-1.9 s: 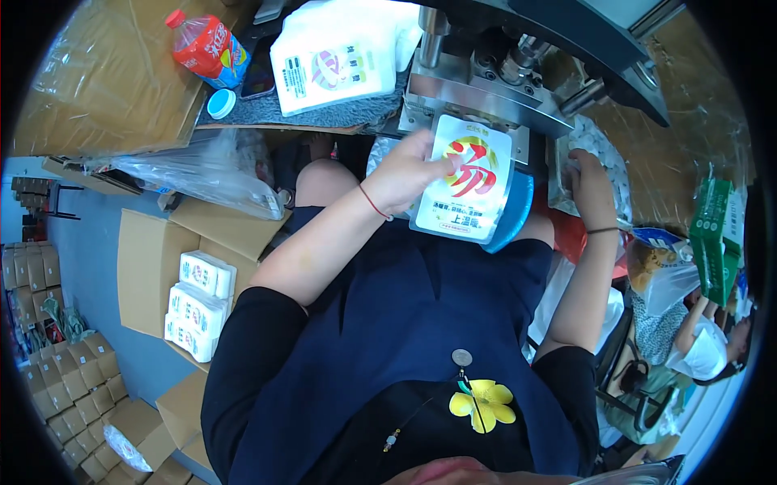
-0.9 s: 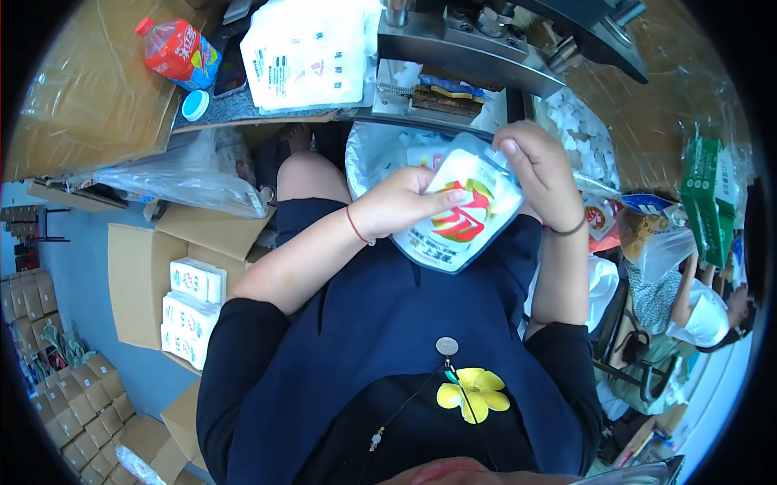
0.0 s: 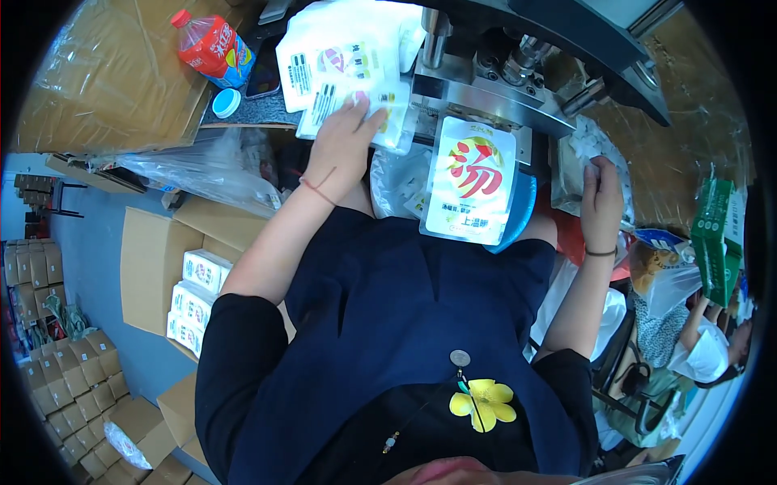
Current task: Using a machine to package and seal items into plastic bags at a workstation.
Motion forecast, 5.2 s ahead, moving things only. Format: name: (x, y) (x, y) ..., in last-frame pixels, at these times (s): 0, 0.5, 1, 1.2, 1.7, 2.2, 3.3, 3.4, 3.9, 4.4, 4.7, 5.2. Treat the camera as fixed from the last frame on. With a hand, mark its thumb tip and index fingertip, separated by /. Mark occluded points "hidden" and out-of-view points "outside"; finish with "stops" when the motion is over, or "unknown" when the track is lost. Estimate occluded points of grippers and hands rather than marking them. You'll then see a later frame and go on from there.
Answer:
printed white pouch: (354, 114) (471, 203) (478, 189) (471, 179) (473, 176) hidden hidden hidden hidden hidden hidden hidden
printed white pouch: (338, 62) (338, 62) (338, 62) (338, 62) (373, 113) (481, 221) (471, 181) (471, 181) hidden hidden hidden hidden
printed white pouch: hidden hidden hidden hidden (340, 67) (340, 67) (389, 120) (414, 154) (497, 236) (471, 178) (471, 178) hidden
printed white pouch: hidden hidden hidden hidden hidden hidden (341, 69) (341, 69) (341, 69) (341, 69) (361, 118) (471, 198)
white plastic spout: (592, 165) (500, 153) (495, 127) hidden hidden hidden hidden hidden hidden hidden hidden hidden
white plastic spout: hidden hidden hidden hidden (587, 165) (533, 174) hidden hidden hidden hidden hidden hidden
white plastic spout: hidden hidden hidden hidden hidden hidden (553, 165) (522, 167) (535, 184) hidden hidden hidden
white plastic spout: hidden hidden hidden hidden hidden hidden hidden hidden hidden hidden (598, 163) (505, 144)
left hand: (373, 134)/(373, 106) (463, 194)/(457, 193) (474, 187)/(485, 177) (461, 157)/(463, 144) (362, 131)/(362, 113) (479, 210)/(480, 215) (373, 132)/(378, 124) (408, 156)/(408, 156) (489, 232)/(496, 231) (436, 127)/(421, 105) (367, 124)/(373, 105) (459, 196)/(458, 194)
right hand: (588, 170)/(589, 162) (516, 154)/(513, 150) (581, 161)/(583, 143) (575, 166)/(578, 152) (582, 169)/(587, 154) (540, 171)/(532, 166) (557, 174)/(561, 157) (531, 172)/(530, 156) (549, 175)/(542, 161) (581, 166)/(582, 154) (597, 169)/(598, 158) (519, 153)/(519, 143)

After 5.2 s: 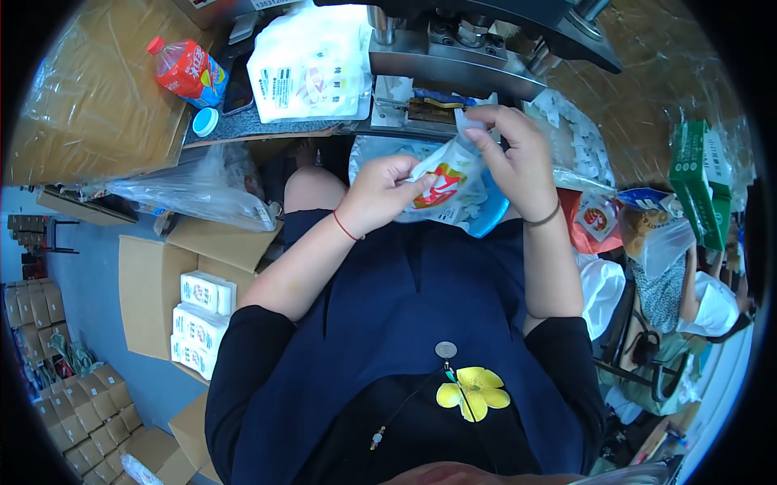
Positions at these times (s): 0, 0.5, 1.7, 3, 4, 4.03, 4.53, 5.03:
printed white pouch: (442, 179) (472, 214) (442, 166) hidden hidden hidden hidden hidden
printed white pouch: (311, 82) (311, 82) (311, 82) (473, 214) (442, 162) (442, 162) hidden hidden
printed white pouch: hidden hidden hidden (308, 77) (305, 79) (309, 80) (435, 161) (467, 206)
white plastic spout: (467, 122) (505, 153) hidden hidden hidden hidden hidden hidden
white plastic spout: hidden hidden hidden hidden (556, 169) (556, 169) (485, 133) (484, 150)
left hand: (432, 180)/(432, 180) (465, 207)/(464, 208) (389, 113)/(363, 87) (465, 208)/(473, 213) (352, 105)/(332, 71) (349, 113)/(336, 76) (411, 174)/(414, 165) (460, 213)/(470, 205)
right hand: (482, 129)/(481, 119) (511, 150)/(511, 143) (549, 141)/(554, 128) (514, 150)/(512, 154) (553, 171)/(558, 169) (553, 172)/(557, 168) (498, 134)/(490, 132) (548, 130)/(551, 113)

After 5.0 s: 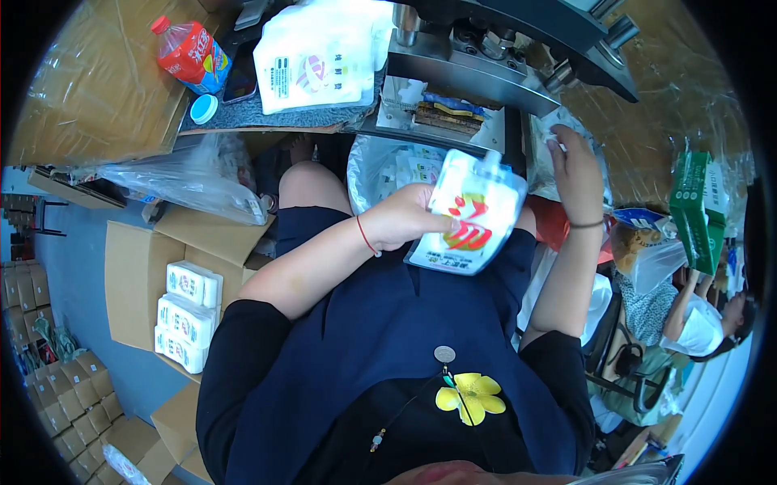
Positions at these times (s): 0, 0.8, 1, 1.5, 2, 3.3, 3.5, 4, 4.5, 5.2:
printed white pouch: (469, 215) (446, 168) (446, 168) hidden hidden hidden hidden hidden hidden hidden
printed white pouch: (316, 72) (354, 114) (416, 166) (467, 217) (445, 171) hidden hidden hidden hidden hidden
printed white pouch: hidden (315, 68) (315, 68) (315, 68) (315, 68) (476, 226) (461, 207) (446, 171) (446, 171) hidden
printed white pouch: hidden hidden hidden hidden hidden (319, 67) (319, 67) (316, 71) (431, 166) (449, 168)
white plastic spout: (492, 161) (470, 127) (464, 118) hidden hidden hidden hidden hidden hidden hidden
white plastic spout: hidden (563, 144) (507, 155) (493, 161) hidden hidden hidden hidden hidden hidden
white plastic spout: hidden hidden hidden hidden hidden (513, 174) (482, 142) hidden hidden hidden
white plastic spout: hidden hidden hidden hidden hidden hidden hidden (563, 140) (497, 133) hidden
left hand: (461, 221)/(471, 213) (333, 122)/(335, 111) (411, 173)/(406, 167) (464, 219)/(472, 214) (379, 99)/(357, 70) (469, 215)/(476, 220) (458, 212)/(467, 202) (358, 101)/(342, 67) (417, 173)/(413, 171) (446, 165)/(455, 156)
right hand: (553, 144)/(557, 128) (556, 152)/(559, 142) (513, 158)/(513, 143) (542, 156)/(534, 139) (555, 155)/(556, 142) (520, 165)/(518, 160) (550, 151)/(553, 129) (561, 146)/(565, 146) (494, 144)/(491, 139) (556, 157)/(558, 149)

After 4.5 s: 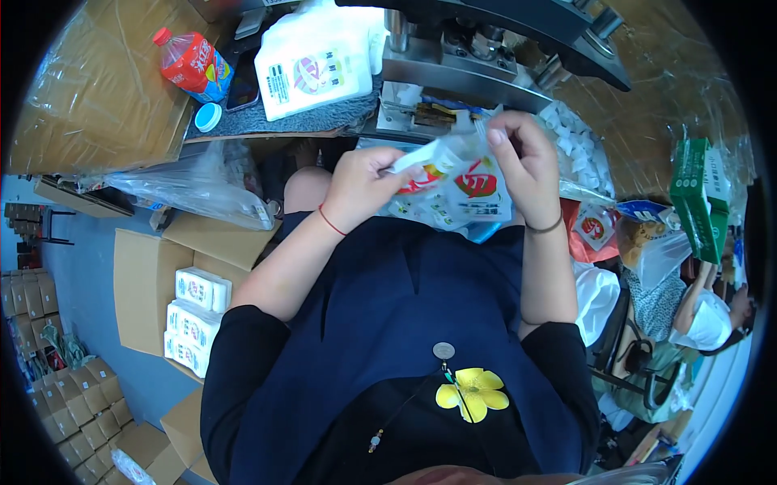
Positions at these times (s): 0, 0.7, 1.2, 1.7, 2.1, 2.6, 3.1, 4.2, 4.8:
printed white pouch: (427, 165) (446, 166) (444, 163) hidden hidden hidden hidden hidden hidden
printed white pouch: (314, 74) (314, 74) (336, 123) (451, 191) (463, 203) (448, 166) (448, 166) hidden hidden
printed white pouch: hidden hidden (311, 74) (311, 74) (311, 74) (308, 76) (393, 159) (445, 169) hidden
printed white pouch: hidden hidden hidden hidden hidden hidden (313, 82) (312, 81) (442, 199)
white plastic spout: hidden hidden (565, 144) (470, 142) (486, 151) hidden hidden hidden hidden
white plastic spout: hidden hidden hidden hidden hidden hidden hidden (559, 169) (465, 138)
left hand: (415, 172)/(410, 171) (443, 164)/(452, 154) (351, 140)/(350, 114) (442, 188)/(439, 188) (457, 207)/(468, 198) (364, 101)/(337, 68) (387, 164)/(385, 162) (357, 112)/(340, 78) (439, 194)/(433, 194)
right hand: (487, 139)/(484, 135) (555, 151)/(556, 142) (566, 149)/(567, 137) (487, 140)/(487, 137) (541, 139)/(543, 124) (558, 147)/(559, 130) (511, 148)/(506, 137) (561, 170)/(558, 165) (482, 143)/(480, 138)

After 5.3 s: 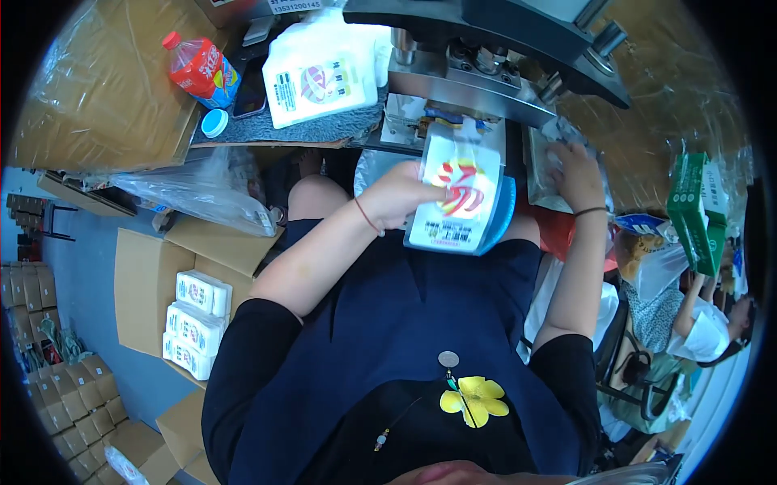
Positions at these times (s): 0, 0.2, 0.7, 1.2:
printed white pouch: (321, 84) (321, 84) (356, 131) (453, 209)
white plastic spout: hidden hidden (515, 172) (479, 155)
left hand: (453, 198)/(464, 184) (435, 166)/(437, 153) (340, 146)/(343, 133) (441, 201)/(446, 203)
right hand: (555, 161)/(555, 144) (548, 163)/(550, 149) (524, 167)/(521, 159) (489, 160)/(488, 145)

